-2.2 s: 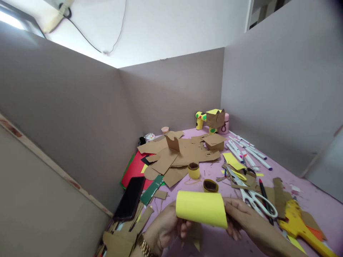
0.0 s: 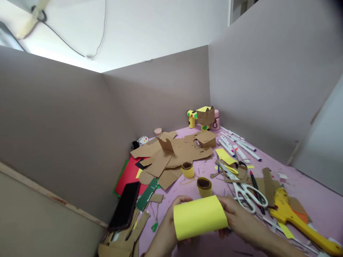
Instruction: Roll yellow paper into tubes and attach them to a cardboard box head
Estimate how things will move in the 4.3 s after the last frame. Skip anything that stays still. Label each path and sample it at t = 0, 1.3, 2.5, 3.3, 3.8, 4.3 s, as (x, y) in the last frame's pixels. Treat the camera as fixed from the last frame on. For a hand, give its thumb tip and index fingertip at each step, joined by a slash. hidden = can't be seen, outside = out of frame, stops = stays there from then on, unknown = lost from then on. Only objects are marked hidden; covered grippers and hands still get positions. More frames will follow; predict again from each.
long yellow paper tube: (200, 217) (225, 180) (229, 178) (229, 180) (235, 177) (236, 175)
cardboard box head with ears: (187, 231) (187, 231) (187, 231) (187, 231) (190, 196) (206, 175)
short yellow-covered cardboard tube: (188, 170) (173, 194) (170, 193) (170, 193) hidden hidden
left hand: (194, 210)/(194, 205) (172, 196)/(179, 189) (204, 195)/(202, 170) (201, 256)/(164, 232) (187, 214)/(172, 188) (206, 182)/(208, 162)
right hand: (211, 216)/(204, 217) (226, 189)/(229, 189) (231, 189)/(232, 187) (231, 194)/(234, 189) (236, 193)/(237, 187) (237, 187)/(238, 184)

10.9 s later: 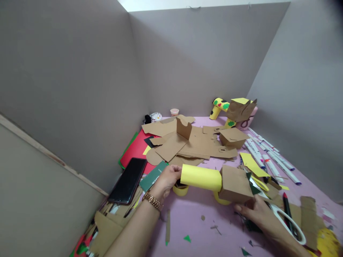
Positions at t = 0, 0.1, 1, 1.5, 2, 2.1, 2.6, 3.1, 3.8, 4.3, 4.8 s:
long yellow paper tube: (201, 178) (201, 178) (202, 177) (198, 173) (195, 170) (194, 169) (168, 161) (169, 167) (171, 169) (181, 172) (197, 173)
short yellow-covered cardboard tube: (181, 188) (181, 188) (181, 188) (181, 188) (181, 188) (181, 188) (181, 187) (187, 187) (190, 185) (190, 188) (190, 188)

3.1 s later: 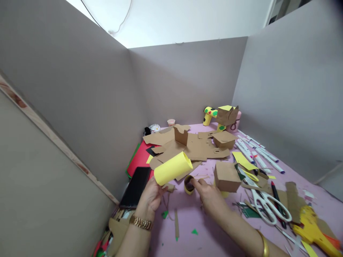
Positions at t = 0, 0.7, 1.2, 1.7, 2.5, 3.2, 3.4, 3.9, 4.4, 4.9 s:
long yellow paper tube: (173, 168) (174, 169) (183, 170) (196, 170) (200, 174) (200, 174) (200, 173) (199, 172) (197, 168) (196, 169)
cardboard box head with ears: (227, 176) (227, 176) (227, 176) (227, 176) (228, 176) (228, 176) (229, 175) (227, 176) (221, 172) (224, 172)
left hand: (168, 176)/(166, 168) (170, 177)/(168, 173) (180, 174)/(179, 169) (191, 172)/(191, 168) (194, 173)/(195, 172) (195, 174)/(195, 172) (196, 175)/(195, 172) (196, 175)/(195, 171) (200, 174)/(198, 169) (198, 175)/(197, 169)
right hand: (206, 194)/(192, 184) (201, 193)/(191, 188) (202, 218)/(211, 233) (240, 191)/(249, 174) (224, 189)/(232, 168) (223, 190)/(225, 173) (223, 191)/(225, 175) (223, 194)/(225, 175) (221, 193)/(225, 167) (226, 187)/(230, 164)

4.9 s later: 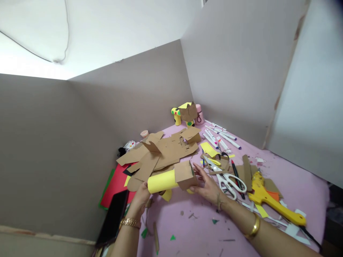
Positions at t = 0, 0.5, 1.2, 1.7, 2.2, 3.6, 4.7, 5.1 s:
long yellow paper tube: (162, 181) (165, 184) (168, 184) (169, 184) hidden (172, 184) stops
cardboard box head with ears: (186, 175) (188, 176) (188, 176) (189, 177) (188, 177) (193, 175) stops
right hand: (190, 189)/(193, 164) (191, 188)/(192, 169) (191, 188)/(192, 173) (191, 190)/(193, 177) (189, 196)/(191, 176) (198, 186)/(200, 176) (198, 189)/(202, 176) (197, 189)/(201, 175)

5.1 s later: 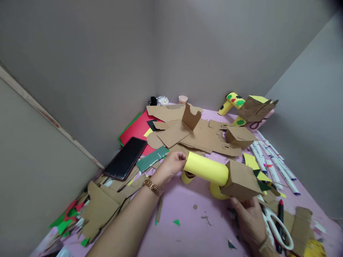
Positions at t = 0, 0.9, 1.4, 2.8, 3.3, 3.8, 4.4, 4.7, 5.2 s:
long yellow paper tube: (206, 168) (206, 169) (206, 169) (207, 169) (207, 167) (203, 164) (201, 159) (205, 164) (202, 163)
cardboard box head with ears: (241, 181) (241, 181) (241, 181) (243, 182) (243, 181) (261, 180) (279, 182) (274, 181) (267, 181)
left hand: (195, 163)/(194, 165) (192, 166)/(195, 165) (192, 165)/(195, 164) (192, 165)/(194, 164) (196, 166)/(197, 163) (199, 164)/(199, 159) (201, 161)/(200, 155) (204, 166)/(203, 162) (200, 165)/(201, 161)
right hand: (231, 196)/(236, 183) (232, 195)/(238, 190) (229, 196)/(236, 188) (224, 194)/(230, 184) (235, 194)/(236, 185) (260, 195)/(259, 178) (281, 201)/(278, 178) (276, 199)/(276, 177) (270, 197)/(271, 176)

